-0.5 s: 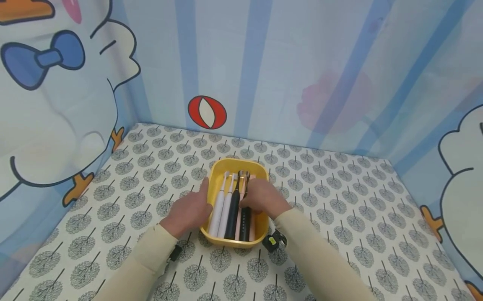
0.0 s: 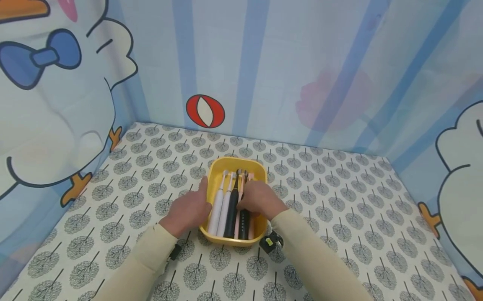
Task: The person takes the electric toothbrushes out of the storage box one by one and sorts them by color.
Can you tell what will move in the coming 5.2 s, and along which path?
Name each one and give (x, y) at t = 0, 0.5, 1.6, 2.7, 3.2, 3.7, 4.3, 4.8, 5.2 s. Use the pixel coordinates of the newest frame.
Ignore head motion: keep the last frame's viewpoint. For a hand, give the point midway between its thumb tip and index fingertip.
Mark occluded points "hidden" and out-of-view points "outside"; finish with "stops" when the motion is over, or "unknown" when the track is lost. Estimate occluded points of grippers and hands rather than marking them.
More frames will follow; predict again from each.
black electric toothbrush: (244, 212) (245, 212) (253, 187) (297, 156) (294, 159) (287, 162) (285, 165) stops
right hand: (241, 203) (242, 202) (253, 179) (293, 155) (290, 157) (285, 159) unknown

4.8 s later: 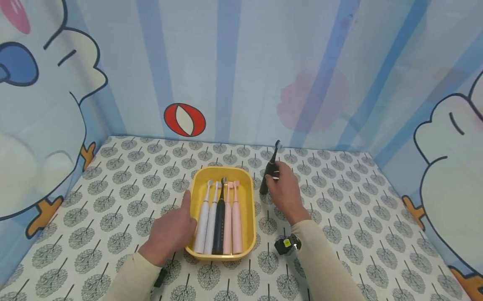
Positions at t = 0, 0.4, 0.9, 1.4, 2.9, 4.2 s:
right hand: (268, 167) (267, 168) (270, 169) (274, 171) (221, 209) (221, 209)

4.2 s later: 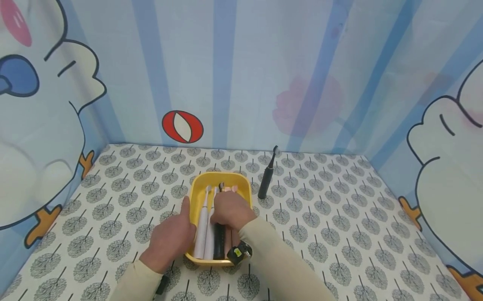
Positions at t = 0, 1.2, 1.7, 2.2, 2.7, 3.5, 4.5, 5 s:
black electric toothbrush with gold ring: (220, 226) (220, 225) (218, 220) (236, 201) (278, 183) (275, 185) (269, 187) (268, 187)
right hand: (219, 214) (219, 212) (219, 210) (235, 191) (273, 178) (273, 181) (267, 183) (265, 184)

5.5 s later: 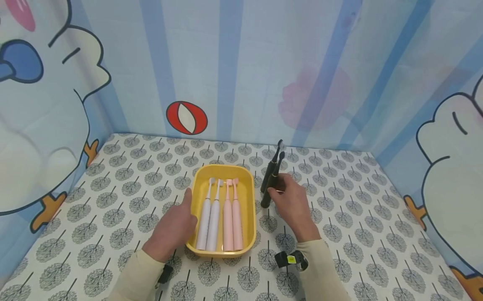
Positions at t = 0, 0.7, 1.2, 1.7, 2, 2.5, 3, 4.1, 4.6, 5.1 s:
right hand: (268, 180) (279, 178) (271, 175) (248, 177) (241, 179) (237, 190) (236, 198) stops

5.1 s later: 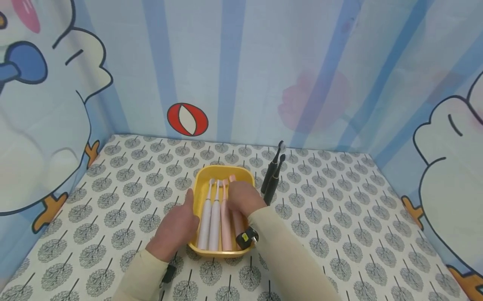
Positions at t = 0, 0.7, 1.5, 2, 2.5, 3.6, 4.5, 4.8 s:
pink electric toothbrush: (237, 216) (237, 190) (271, 178) (290, 181) (298, 180) (291, 173) stops
right hand: (233, 198) (236, 176) (268, 169) (285, 172) (293, 171) (287, 166) stops

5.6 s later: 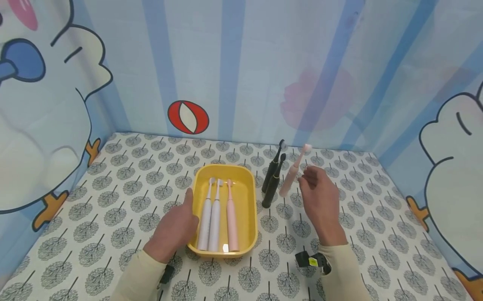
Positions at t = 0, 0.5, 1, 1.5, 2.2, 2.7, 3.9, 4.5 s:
right hand: (298, 172) (285, 175) (255, 175) (238, 175) (233, 190) (231, 196) (229, 206) (230, 205)

